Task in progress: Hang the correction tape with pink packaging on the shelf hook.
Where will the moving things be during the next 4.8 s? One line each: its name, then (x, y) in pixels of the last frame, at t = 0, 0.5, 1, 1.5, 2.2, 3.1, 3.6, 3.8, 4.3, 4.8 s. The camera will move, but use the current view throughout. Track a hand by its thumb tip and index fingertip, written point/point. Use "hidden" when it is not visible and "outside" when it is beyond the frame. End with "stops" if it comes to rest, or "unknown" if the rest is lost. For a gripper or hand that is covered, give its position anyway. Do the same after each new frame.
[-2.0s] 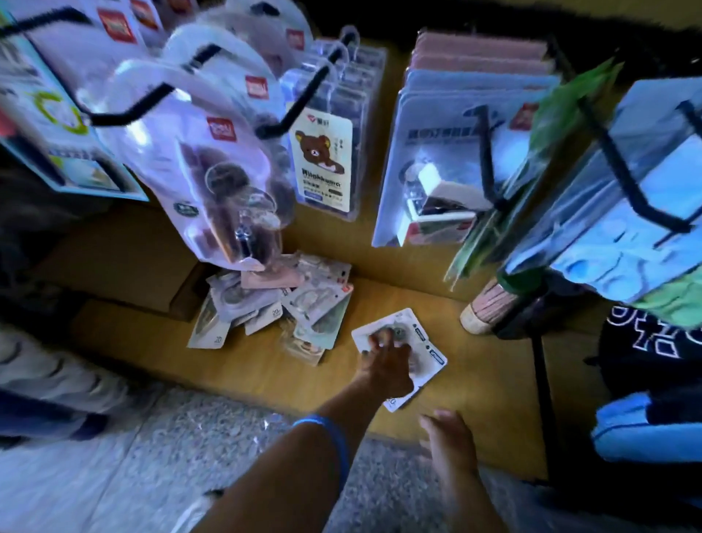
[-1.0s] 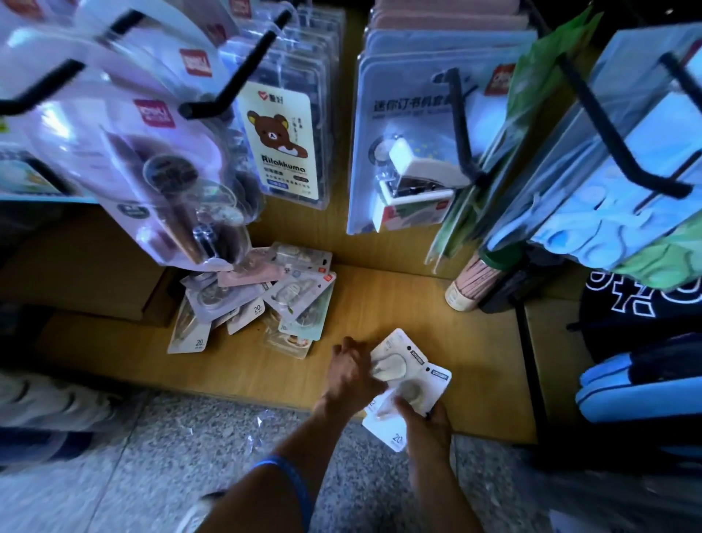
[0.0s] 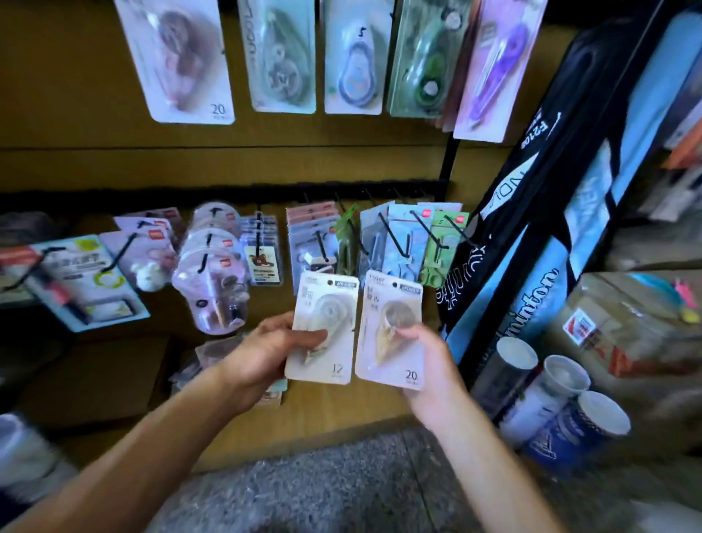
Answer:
beige 20m correction tape on white card: (391, 330) (307, 233) (175, 132) (54, 36) outside outside outside outside outside hidden
green 12m correction tape on white card: (324, 327) (269, 245) (213, 204) (140, 180) (117, 175) (123, 178) (92, 191) (116, 178) (165, 13) (149, 36)
left hand: (328, 336)/(336, 322) (263, 251)/(278, 228) (247, 244)/(239, 209) (170, 214)/(157, 194) (147, 212)/(136, 188) (150, 215)/(139, 190) (124, 220)/(104, 195) (134, 216)/(120, 190) (112, 196)/(136, 186) (138, 200)/(150, 194)
right hand: (392, 336)/(386, 332) (357, 274)/(355, 263) (297, 256)/(301, 220) (263, 207)/(264, 177) (185, 117)/(172, 103) (178, 85)/(170, 74) (194, 103)/(224, 106) (171, 159)/(171, 174) (188, 81)/(187, 94) (178, 80)/(173, 87)

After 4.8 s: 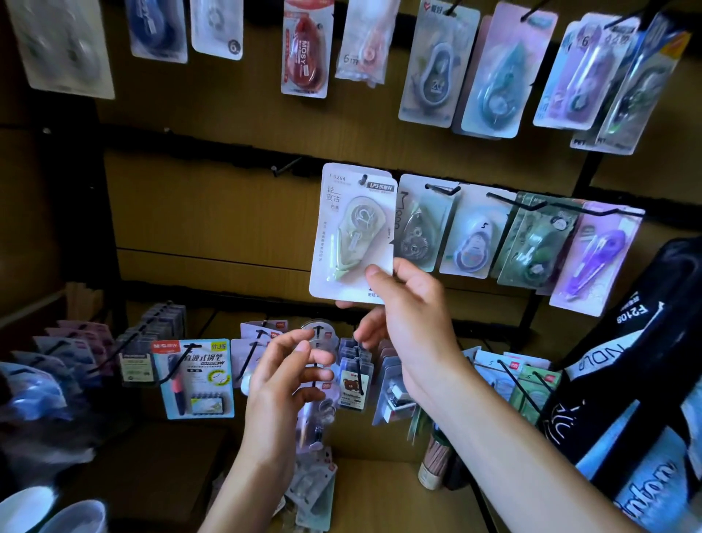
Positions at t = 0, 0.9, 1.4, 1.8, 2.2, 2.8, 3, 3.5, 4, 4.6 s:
green 12m correction tape on white card: (354, 234) (356, 220) stops
white Deli correction tape pack: hidden (315, 483) (315, 483) (326, 474) (328, 477) (336, 463) (360, 522) (347, 528) (348, 390) (323, 234)
white Deli correction tape pack: hidden hidden (316, 454) (316, 454) (329, 459) (337, 452) outside outside (291, 397) (260, 380)
left hand: (307, 341)/(316, 337) (335, 449)/(337, 448) outside (325, 490)/(311, 447) (332, 493)/(324, 452) (335, 467)/(329, 450) (361, 526)/(352, 503) (352, 532)/(356, 532) (329, 403)/(333, 390) (241, 386)/(256, 371)
right hand: (371, 268)/(361, 267) outside/(378, 527) outside outside outside outside outside outside (331, 410)/(328, 391) (320, 264)/(323, 253)

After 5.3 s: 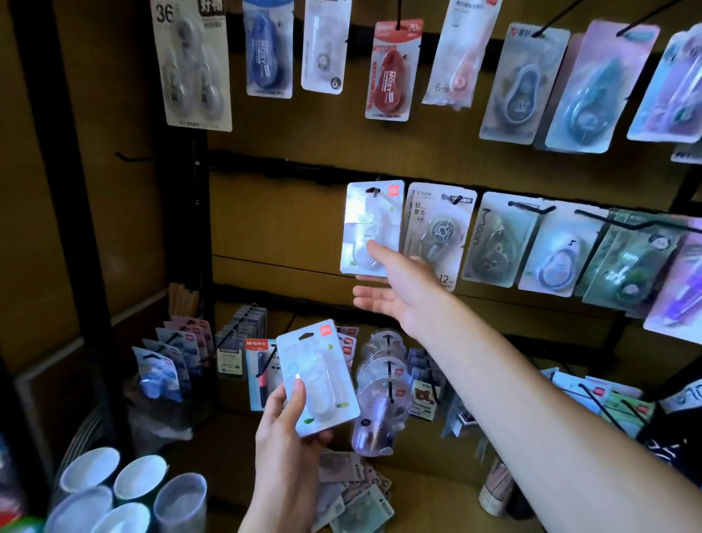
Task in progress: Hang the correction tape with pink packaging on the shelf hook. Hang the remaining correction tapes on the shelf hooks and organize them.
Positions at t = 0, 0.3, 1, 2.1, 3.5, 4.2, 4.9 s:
white Deli correction tape pack: (318, 377) (316, 359) (368, 231) (375, 226) stops
pink Moon correction tape pack: (340, 467) (340, 467) (340, 467) (340, 467) (365, 452) outside (589, 452)
lavender Moon correction tape pack: hidden hidden hidden hidden hidden outside (445, 445)
left hand: (303, 380)/(310, 373) (306, 367)/(315, 351) (296, 374)/(326, 364) (369, 494)/(374, 491) (351, 477)/(346, 452) outside (446, 454)/(444, 427)
right hand: (362, 247)/(365, 262) (329, 373)/(324, 364) (383, 262)/(372, 260) outside/(411, 524) outside outside (579, 441)/(579, 421)

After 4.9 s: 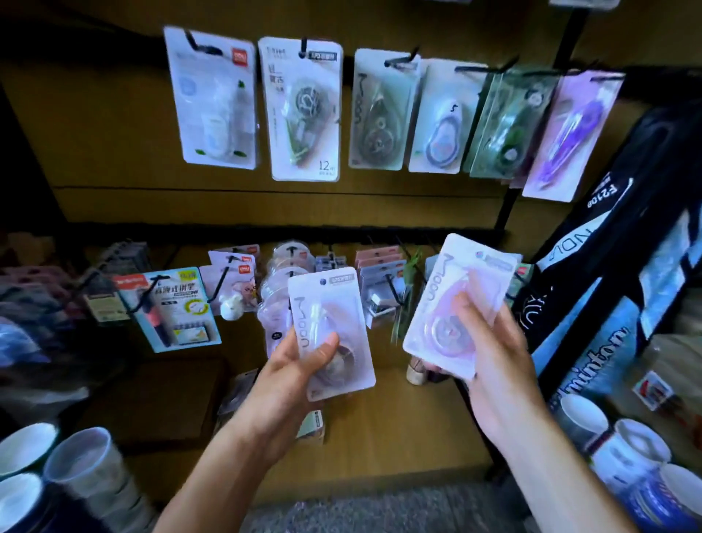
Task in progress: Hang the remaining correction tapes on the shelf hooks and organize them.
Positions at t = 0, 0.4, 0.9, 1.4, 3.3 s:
pink Moon correction tape pack: (458, 307) (412, 294) (424, 254) (439, 258) (387, 312)
lavender Moon correction tape pack: (331, 333) (320, 302) (303, 263) (325, 233) (235, 116)
left hand: (337, 342)/(339, 319) (341, 329)/(331, 304) (323, 300)/(310, 269) (355, 297)/(338, 249) (225, 156)/(234, 145)
right hand: (454, 300)/(455, 283) (406, 339)/(408, 301) (422, 280)/(418, 262) (432, 318)/(427, 287) (377, 352)/(374, 325)

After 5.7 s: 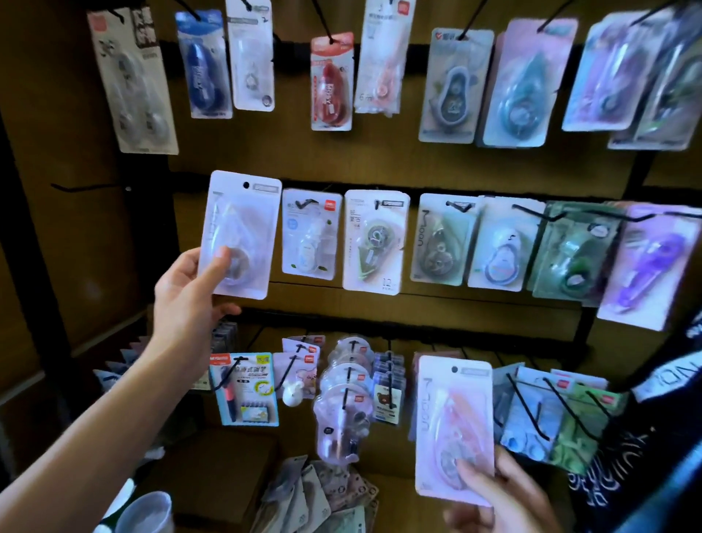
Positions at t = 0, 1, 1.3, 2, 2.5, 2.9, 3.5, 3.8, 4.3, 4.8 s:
pink Moon correction tape pack: hidden (464, 259) (441, 247) (403, 253) (403, 253) (403, 253) hidden hidden hidden hidden
lavender Moon correction tape pack: hidden (348, 338) (340, 344) (384, 343) (460, 247) (458, 259) (447, 242) stops
beige 20m correction tape on white card: hidden hidden hidden (264, 529) (264, 529) (264, 529) (264, 529) (264, 529) (276, 509) (284, 496)

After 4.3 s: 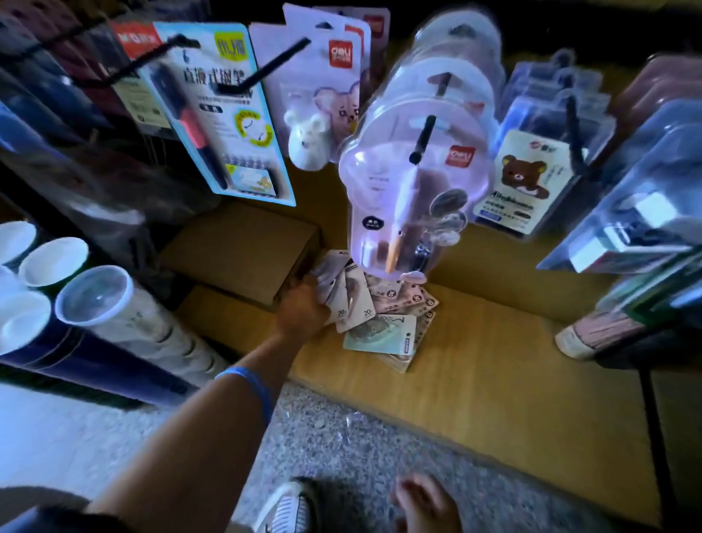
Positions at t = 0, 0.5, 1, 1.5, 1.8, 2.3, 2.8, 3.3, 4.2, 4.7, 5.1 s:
lavender Moon correction tape pack: (328, 270) (329, 268) (388, 328) (394, 435) hidden hidden hidden hidden hidden hidden hidden
beige 20m correction tape on white card: (303, 304) (321, 289) (358, 339) hidden hidden hidden hidden hidden hidden hidden hidden
left hand: (329, 300)/(317, 283) (329, 304)/(322, 272) (329, 402)/(364, 347) unknown
right hand: (395, 493)/(392, 494) (404, 487)/(397, 485) (389, 392)/(386, 390) outside/(352, 357) unknown

